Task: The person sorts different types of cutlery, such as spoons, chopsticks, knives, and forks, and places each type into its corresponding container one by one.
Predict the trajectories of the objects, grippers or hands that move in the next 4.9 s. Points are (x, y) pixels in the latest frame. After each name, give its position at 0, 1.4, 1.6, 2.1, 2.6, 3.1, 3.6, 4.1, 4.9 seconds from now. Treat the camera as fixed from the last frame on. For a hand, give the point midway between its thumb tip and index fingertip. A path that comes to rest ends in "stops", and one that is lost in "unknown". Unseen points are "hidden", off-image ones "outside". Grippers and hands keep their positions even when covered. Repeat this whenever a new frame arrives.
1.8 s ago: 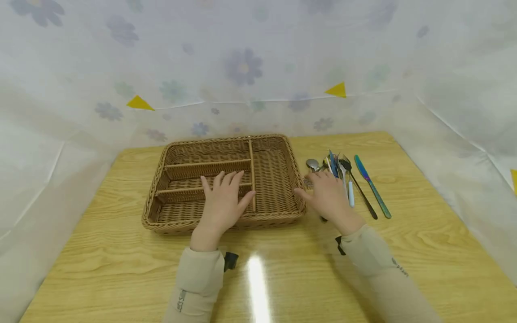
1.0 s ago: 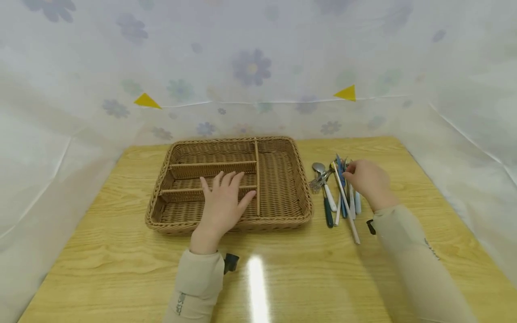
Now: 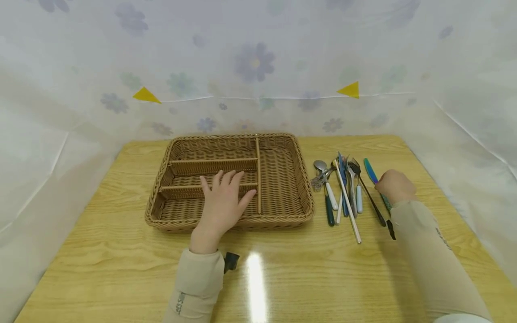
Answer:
iridescent rainbow knife: (377, 186) (381, 187) (380, 187) (381, 185) (381, 188) (381, 185) (370, 172) (358, 164) (317, 169)
right hand: (379, 192) (385, 197) (385, 197) (385, 197) (383, 199) (379, 195) (368, 175) (356, 161) (316, 169)

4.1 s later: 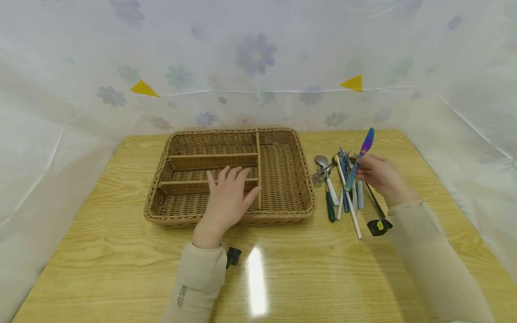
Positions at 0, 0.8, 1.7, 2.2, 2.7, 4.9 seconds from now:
iridescent rainbow knife: (359, 161) (318, 166) (315, 169) (304, 168) (247, 146) (219, 155)
left hand: (257, 178) (282, 178) (279, 187) (264, 177) (216, 154) (194, 149)
right hand: (358, 157) (317, 165) (304, 173) (292, 174) (300, 179) (365, 171)

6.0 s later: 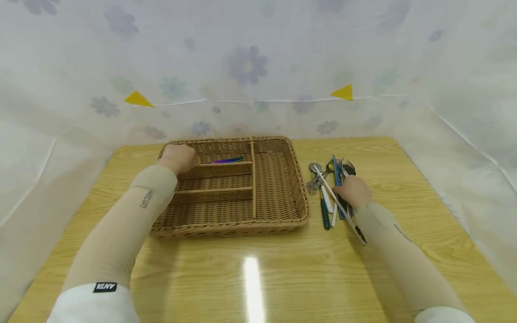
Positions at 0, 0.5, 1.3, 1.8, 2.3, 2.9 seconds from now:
blue metal knife: (338, 184) (338, 183) (344, 175) (347, 174) (344, 169) hidden
long white chopstick: (339, 205) (339, 204) (346, 219) stops
left hand: (191, 162) (190, 167) (192, 167) (197, 169) (205, 168) unknown
right hand: (341, 193) (341, 192) (347, 187) (346, 181) (339, 168) unknown

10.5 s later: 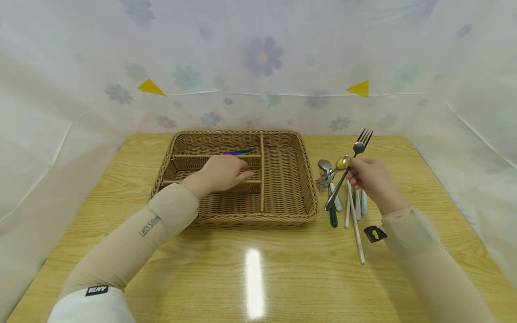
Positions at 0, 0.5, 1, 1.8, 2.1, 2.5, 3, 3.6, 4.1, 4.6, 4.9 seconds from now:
black fork: (348, 170) (317, 168) (306, 170) (298, 169) (286, 164) (256, 161) (224, 167) (220, 174) (219, 177) (220, 179) (223, 178)
left hand: (252, 175) (264, 179) (275, 186) (267, 179) (255, 173) (224, 162) (197, 168) (192, 172) (190, 174) (189, 177) (192, 174)
right hand: (347, 164) (321, 165) (310, 168) (298, 168) (286, 174) (297, 177) (322, 176) (325, 176) (328, 177) (329, 178) (346, 167)

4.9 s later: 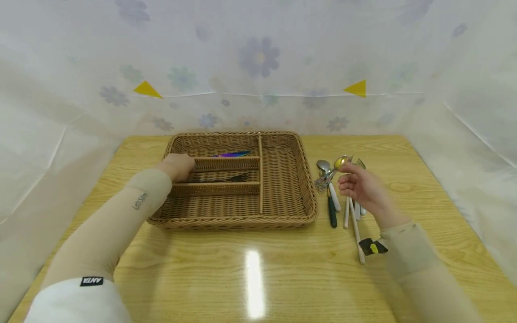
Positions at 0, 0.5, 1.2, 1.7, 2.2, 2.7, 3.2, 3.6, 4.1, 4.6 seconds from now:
fork with pale blue handle: (362, 165) (362, 165) (365, 185) (381, 180) (367, 164) (329, 162) (294, 166) (287, 167) (284, 167) (267, 162)
left hand: (190, 176) (200, 177) (203, 179) (205, 178) (217, 178) (238, 172) (250, 173) (258, 180) (259, 184) (243, 175)
right hand: (345, 166) (370, 158) (368, 188) (379, 181) (367, 159) (332, 158) (297, 162) (289, 164) (286, 163) (277, 167)

